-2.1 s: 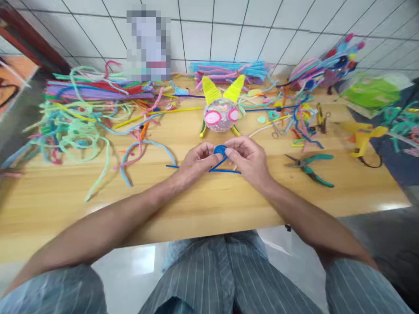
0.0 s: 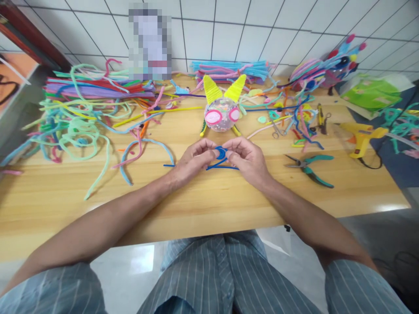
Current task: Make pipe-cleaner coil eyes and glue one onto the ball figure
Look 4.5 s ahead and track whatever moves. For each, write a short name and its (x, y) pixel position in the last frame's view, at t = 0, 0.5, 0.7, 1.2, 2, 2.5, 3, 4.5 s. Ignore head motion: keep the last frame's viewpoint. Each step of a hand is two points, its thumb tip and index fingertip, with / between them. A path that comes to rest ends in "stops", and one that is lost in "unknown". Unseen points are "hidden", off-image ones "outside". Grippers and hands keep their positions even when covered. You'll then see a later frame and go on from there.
coiled dark blue pipe cleaner: (220, 154) (219, 152) (220, 151) (219, 150) (219, 150) (221, 154) (216, 149) (211, 134)
left hand: (219, 152)/(216, 152) (223, 152)/(215, 154) (223, 150)/(215, 153) (224, 150)/(216, 155) (224, 150)/(216, 154) (228, 154)/(218, 157) (224, 148)/(216, 151) (210, 127)/(205, 139)
right hand: (224, 154)/(224, 149) (222, 154)/(223, 148) (222, 154)/(223, 147) (223, 152)/(224, 147) (223, 153)/(223, 147) (222, 148)/(227, 152) (219, 141)/(224, 146) (209, 135)/(214, 128)

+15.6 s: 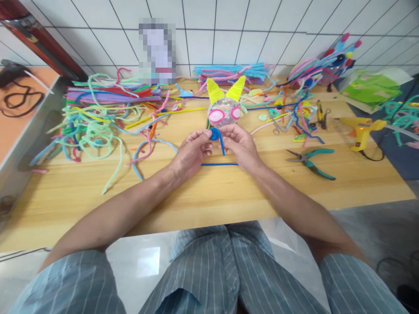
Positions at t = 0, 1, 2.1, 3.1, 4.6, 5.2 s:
left hand: (214, 130)/(208, 134) (216, 133)/(213, 141) (220, 137)/(215, 137) (215, 135)/(213, 139) (217, 133)/(213, 136) (217, 132)/(216, 139)

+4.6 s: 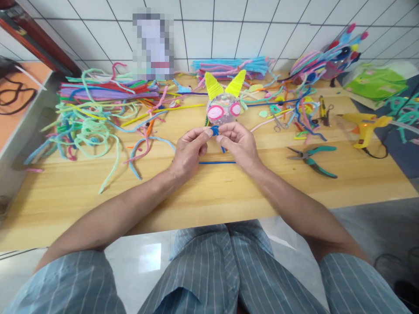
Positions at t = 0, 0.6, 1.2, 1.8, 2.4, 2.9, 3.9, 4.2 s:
coiled dark blue pipe cleaner: (215, 131) (219, 132) (218, 140) (216, 133) (218, 143) (215, 137) (214, 133) (214, 133)
left hand: (215, 130)/(212, 133) (216, 130)/(215, 136) (222, 141)/(214, 143) (218, 133)/(211, 137) (219, 143)/(214, 144) (218, 138)/(211, 139) (218, 133)/(210, 138) (217, 132)/(210, 137)
right hand: (215, 137)/(219, 132) (222, 135)/(223, 135) (221, 142)/(220, 141) (221, 136)/(220, 134) (223, 145)/(222, 145) (224, 136)/(221, 137) (219, 137)/(220, 140) (213, 139)/(216, 139)

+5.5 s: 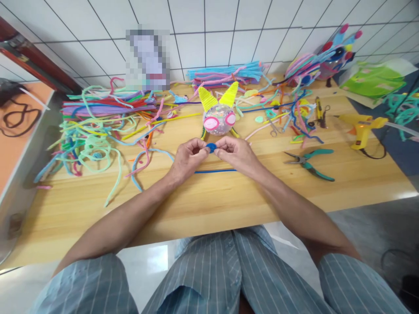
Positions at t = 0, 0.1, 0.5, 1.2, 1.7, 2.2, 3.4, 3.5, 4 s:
right hand: (214, 153)/(214, 151) (212, 153)/(212, 151) (217, 154)/(219, 155) (211, 151)/(212, 145) (213, 149)/(215, 153) (215, 144)/(218, 150) (211, 152)/(212, 154) (213, 150)/(213, 151) (217, 150)/(216, 153)

